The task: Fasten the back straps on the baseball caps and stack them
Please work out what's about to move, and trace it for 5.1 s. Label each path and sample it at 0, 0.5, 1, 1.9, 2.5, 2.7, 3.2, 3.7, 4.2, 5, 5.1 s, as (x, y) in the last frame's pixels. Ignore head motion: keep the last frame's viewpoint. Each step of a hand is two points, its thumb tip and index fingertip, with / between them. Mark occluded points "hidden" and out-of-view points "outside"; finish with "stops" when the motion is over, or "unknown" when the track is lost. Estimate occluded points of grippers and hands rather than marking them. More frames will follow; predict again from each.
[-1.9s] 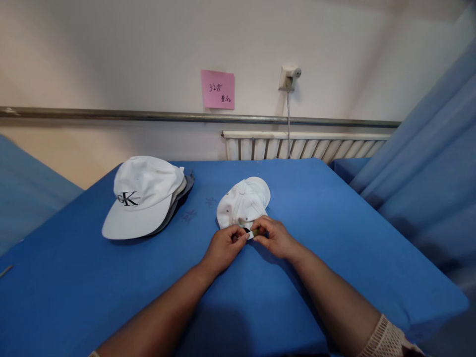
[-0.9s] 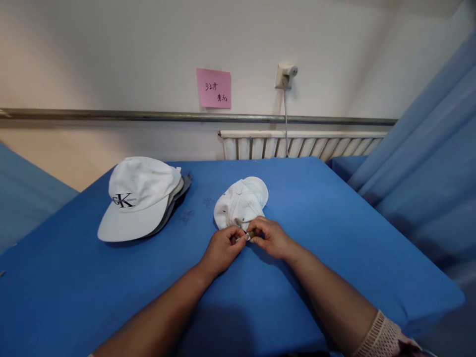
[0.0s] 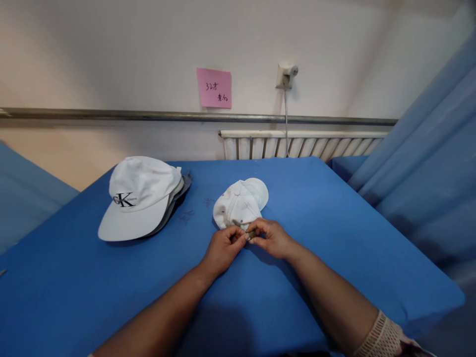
left hand: (248, 236)/(246, 241) (246, 237)/(244, 243) (244, 237)/(246, 237) (241, 239)/(242, 242) (242, 239)/(241, 244) (244, 239)/(244, 245) (239, 240)/(244, 232) (246, 240)/(245, 247) (235, 232)/(239, 224) (242, 238)/(248, 229) (237, 231)/(240, 222)
right hand: (251, 240)/(247, 236) (253, 240)/(249, 237) (254, 238)/(249, 233) (255, 237)/(250, 232) (255, 241)/(250, 237) (252, 243)/(248, 240) (254, 236)/(253, 231) (252, 242)/(250, 241) (257, 231)/(257, 224) (248, 242)/(246, 224) (252, 233)/(251, 219)

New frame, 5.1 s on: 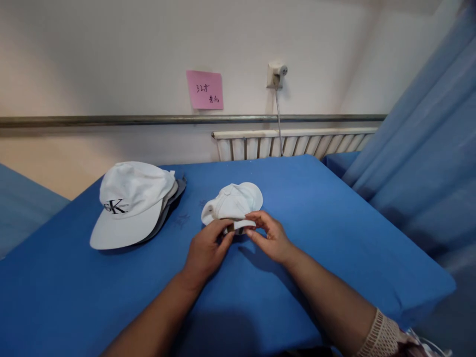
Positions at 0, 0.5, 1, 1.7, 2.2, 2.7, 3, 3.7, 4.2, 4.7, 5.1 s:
left hand: (233, 233)/(235, 224) (234, 229)/(231, 225) (238, 234)/(236, 227) (233, 230)/(230, 226) (238, 234)/(235, 228) (238, 229)/(228, 228) (240, 237)/(238, 226) (240, 234)/(247, 228) (239, 234)/(244, 228) (239, 232)/(242, 229) (245, 237)/(247, 224)
right hand: (248, 234)/(246, 220) (245, 233)/(241, 222) (245, 237)/(244, 227) (250, 219)/(252, 231) (247, 226)/(247, 225) (243, 234)/(243, 223) (246, 226)/(246, 224) (253, 219)/(249, 222) (249, 222)/(247, 223) (249, 222)/(246, 224) (253, 219)/(244, 225)

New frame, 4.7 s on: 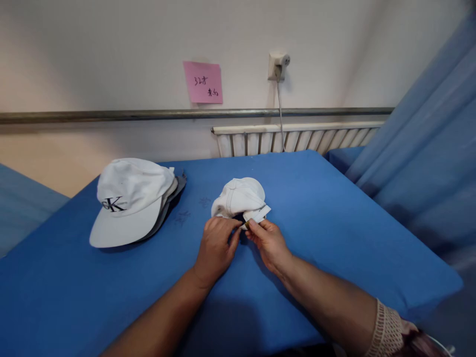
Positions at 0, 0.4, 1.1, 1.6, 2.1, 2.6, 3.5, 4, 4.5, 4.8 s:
white baseball cap with brass buckle: (239, 198) (239, 199) (238, 200) (238, 200) (237, 200) (232, 198) (235, 210) stops
left hand: (239, 230)/(242, 226) (245, 235)/(248, 222) (242, 232)/(246, 225) (241, 232)/(244, 222) (240, 230)/(242, 218) (237, 229)/(237, 216) (235, 229)/(238, 225) (239, 236)/(245, 224) (243, 241)/(247, 227) (238, 235)/(243, 231)
right hand: (249, 220)/(247, 222) (253, 217)/(244, 222) (244, 224)/(239, 228) (251, 219)/(240, 226) (255, 216)/(243, 225) (255, 216)/(256, 215) (249, 222)/(244, 225) (253, 221)/(250, 219) stops

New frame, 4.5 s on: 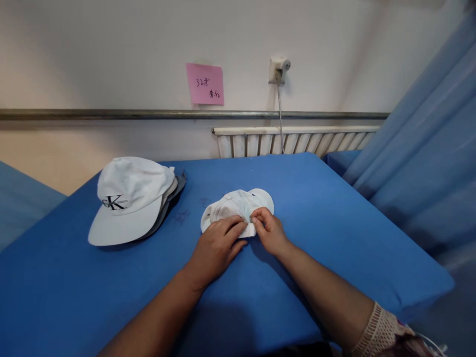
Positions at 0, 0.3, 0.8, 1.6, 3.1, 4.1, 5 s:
left hand: (243, 240)/(247, 226) (238, 234)/(243, 230) (237, 231)/(237, 231) (240, 244)/(242, 227) (234, 235)/(230, 241) (239, 239)/(237, 233) (234, 234)/(240, 233)
right hand: (253, 221)/(251, 220) (251, 223)/(251, 220) (245, 233)/(244, 232) (252, 229)/(245, 235) (252, 236)/(243, 241) (257, 233)/(246, 234) (244, 233)/(238, 232)

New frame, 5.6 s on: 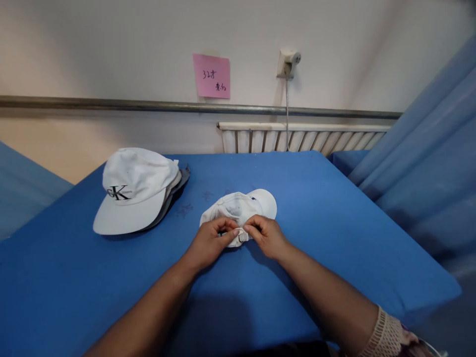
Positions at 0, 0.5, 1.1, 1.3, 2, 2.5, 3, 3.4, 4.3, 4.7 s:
white baseball cap with brass buckle: (237, 210) (235, 210) (234, 209) (235, 209) (235, 206) (232, 206) (232, 207) (233, 206) (238, 203) (240, 201)
left hand: (240, 230)/(239, 233) (237, 227)/(233, 235) (241, 232)/(240, 235) (239, 231)/(240, 236) (236, 225)/(236, 229) (231, 233)/(233, 227) (233, 231)/(236, 226) (227, 232)/(232, 233) (224, 231)/(232, 226) (229, 230)/(230, 224)
right hand: (246, 226)/(247, 232) (244, 231)/(248, 237) (250, 225)/(252, 231) (250, 225)/(251, 231) (247, 226)/(241, 221) (254, 227)/(248, 224) (247, 233)/(244, 224) (254, 230)/(254, 231) (256, 228)/(250, 228) (261, 220)/(261, 217)

